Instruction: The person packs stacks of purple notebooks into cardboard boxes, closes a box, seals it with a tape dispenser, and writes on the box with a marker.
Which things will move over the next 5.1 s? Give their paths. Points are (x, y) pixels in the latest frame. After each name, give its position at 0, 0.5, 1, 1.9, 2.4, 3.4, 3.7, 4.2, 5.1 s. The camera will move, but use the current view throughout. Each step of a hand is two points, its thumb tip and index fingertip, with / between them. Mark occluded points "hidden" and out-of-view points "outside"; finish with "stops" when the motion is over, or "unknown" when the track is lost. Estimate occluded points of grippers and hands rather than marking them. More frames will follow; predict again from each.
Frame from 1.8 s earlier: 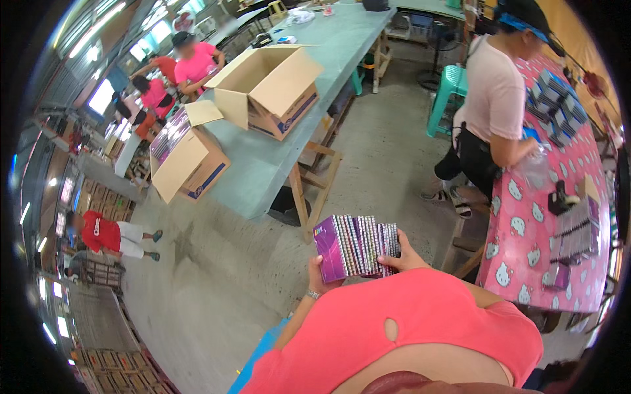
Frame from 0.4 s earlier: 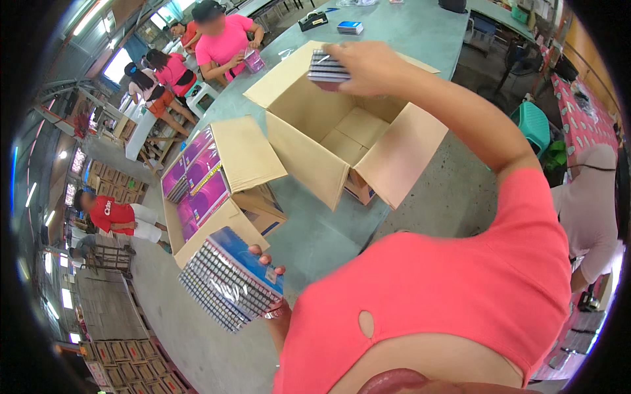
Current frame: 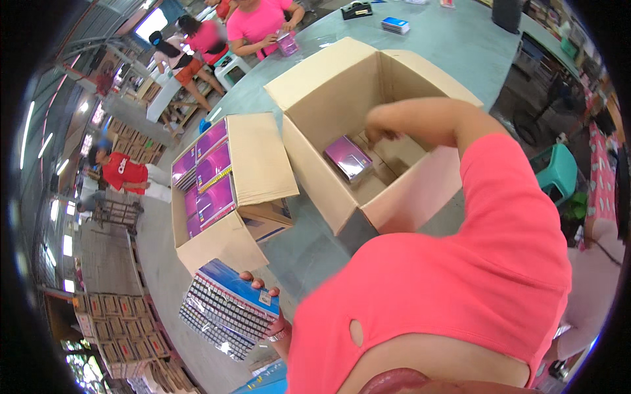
wrapped purple notebook pack: (235, 295) (264, 167) (368, 126) (371, 144) stops
wrapped purple notebook pack: (214, 326) (220, 225) (283, 164) (343, 105) (390, 121) (389, 136) stops
left hand: (227, 314)/(225, 277) (209, 260)/(219, 206) (309, 185)/(256, 157) (309, 137)/(261, 124) (277, 232)/(247, 219) (330, 305)/(317, 286) (321, 333)/(320, 310) (382, 369)/(392, 361) outside
right hand: (371, 151)/(382, 141) (260, 104)/(257, 117) (368, 127)/(359, 103) (334, 101)/(287, 53) (389, 124)/(388, 117) (492, 119)/(494, 106) (421, 308)/(423, 300) (444, 369)/(453, 361) outside

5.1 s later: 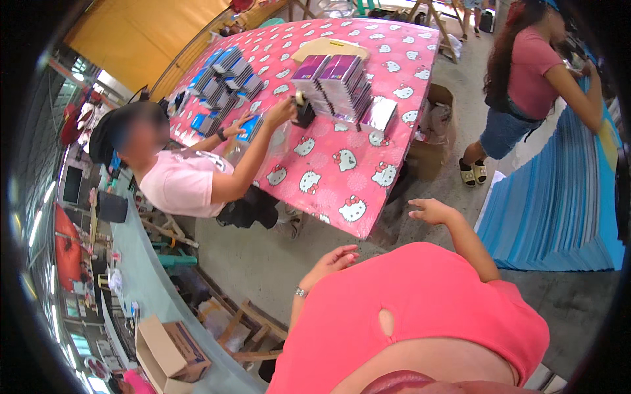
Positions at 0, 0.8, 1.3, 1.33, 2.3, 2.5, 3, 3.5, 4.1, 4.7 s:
wrapped purple notebook pack: (350, 101) (350, 101) (348, 95) (346, 97) (239, 331) (216, 332) (169, 348) (129, 365) (176, 365) (176, 365)
wrapped purple notebook pack: (346, 88) (346, 88) (343, 96) (341, 99) outside outside outside outside outside (140, 368)
wrapped purple notebook pack: (340, 70) (340, 70) (331, 111) (329, 119) outside outside outside outside outside (150, 379)
left hand: (351, 255)/(355, 247) (326, 82)/(343, 92) (324, 132)/(328, 127) (321, 140)/(325, 133) outside outside outside outside outside (155, 393)/(153, 386)
right hand: (412, 216)/(412, 202) (376, 77)/(370, 85) (359, 93)/(344, 92) (358, 96)/(342, 95) (243, 313)/(243, 327) (222, 311)/(220, 327) (166, 331)/(169, 330) (125, 357)/(118, 344) (165, 358)/(163, 349) (149, 364)/(153, 373)

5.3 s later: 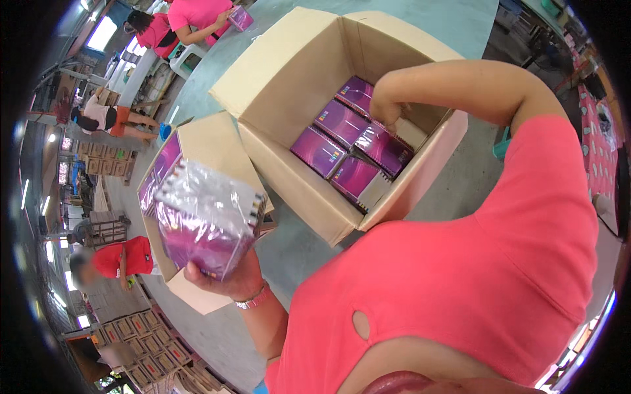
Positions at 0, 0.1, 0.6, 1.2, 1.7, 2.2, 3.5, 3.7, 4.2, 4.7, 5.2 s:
wrapped purple notebook pack: (208, 219) (208, 237) (219, 246) (284, 187) (403, 126) (403, 126) hidden hidden hidden hidden hidden
left hand: (189, 265)/(183, 214) (194, 278)/(187, 231) (202, 288)/(194, 244) (262, 210)/(199, 169) (243, 240)/(210, 212) (312, 262)/(310, 239) outside/(452, 392) outside outside (516, 381)/(515, 376) (521, 369)/(521, 359)
right hand: (397, 136)/(386, 123) (384, 158)/(391, 142) (388, 162)/(395, 151) (298, 194)/(231, 164) (409, 84)/(412, 77) (448, 115)/(453, 93) (416, 381)/(426, 378) outside outside outside (521, 373)/(523, 368)

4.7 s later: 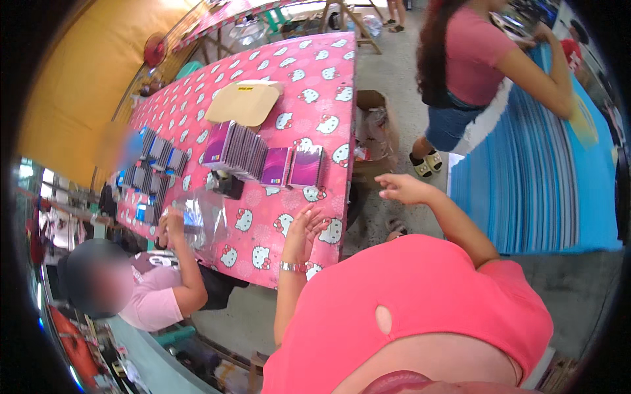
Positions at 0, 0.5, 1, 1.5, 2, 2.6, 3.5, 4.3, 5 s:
wrapped purple notebook pack: (277, 166) (277, 166) (277, 166) (277, 166) (290, 177) (297, 265) (312, 372) outside outside
wrapped purple notebook pack: (308, 166) (308, 171) (270, 168) (272, 160) (282, 173) (296, 271) (325, 392) outside outside
wrapped purple notebook pack: (221, 144) (221, 144) (221, 144) (238, 147) (268, 167) (314, 241) outside outside hidden
left hand: (307, 212)/(312, 204) (307, 188)/(306, 189) (266, 186)/(262, 191) (240, 176)/(240, 173) (250, 186)/(259, 178) (309, 260)/(309, 250) outside outside unknown
right hand: (382, 195)/(378, 179) (319, 165)/(320, 156) (284, 161)/(278, 149) (260, 143)/(253, 130) (281, 146)/(282, 159) (313, 207)/(307, 213) outside/(294, 388) outside outside

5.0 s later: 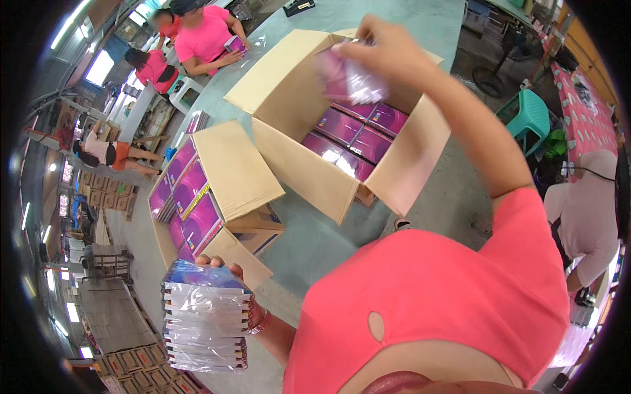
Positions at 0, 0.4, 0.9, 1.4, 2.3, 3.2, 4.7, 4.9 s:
wrapped purple notebook pack: (351, 75) (319, 142) (319, 142) (319, 142) (319, 142) (319, 142) hidden hidden
wrapped purple notebook pack: (206, 297) (253, 170) (330, 90) (336, 113) (337, 118) (337, 118) hidden hidden
wrapped purple notebook pack: (206, 347) (220, 234) (228, 187) (246, 191) (353, 91) (400, 113) hidden hidden
left hand: (189, 309)/(185, 264) (192, 252)/(198, 212) (200, 217)/(199, 182) (212, 227)/(206, 190) (227, 274)/(201, 252) (379, 286)/(398, 261) (532, 369)/(540, 361) (546, 351)/(555, 341)
right hand: (344, 56)/(364, 46) (270, 72)/(276, 100) (331, 79)/(332, 72) (326, 117)/(328, 112) (360, 89)/(356, 88) (449, 252)/(451, 248) outside/(423, 393) outside

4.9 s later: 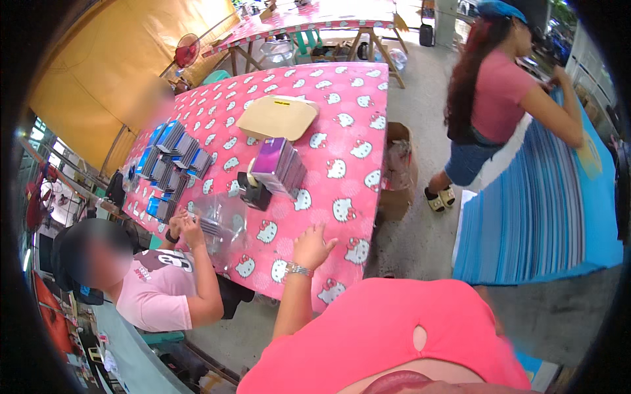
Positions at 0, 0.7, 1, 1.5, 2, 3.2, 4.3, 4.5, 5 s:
wrapped purple notebook pack: (290, 179) (290, 179) (294, 181) (301, 198) (339, 207) (360, 341) outside outside (171, 368)
wrapped purple notebook pack: (282, 169) (282, 169) (284, 172) (291, 190) (334, 207) (369, 354) outside hidden hidden
wrapped purple notebook pack: (271, 158) (271, 158) (272, 157) (278, 175) (328, 201) (384, 381) outside hidden hidden
left hand: (337, 241)/(324, 224) (332, 212)/(319, 209) (315, 210)/(308, 215) (255, 218)/(272, 206) (308, 228)/(316, 229) (367, 380)/(362, 361) outside unknown
right hand: (472, 284)/(471, 285) (313, 156)/(312, 156) (302, 167)/(298, 176) (288, 176)/(281, 187) (345, 207)/(329, 210) (360, 336)/(343, 332) (208, 393)/outside (200, 374)/(203, 387) (173, 350)/(171, 350)

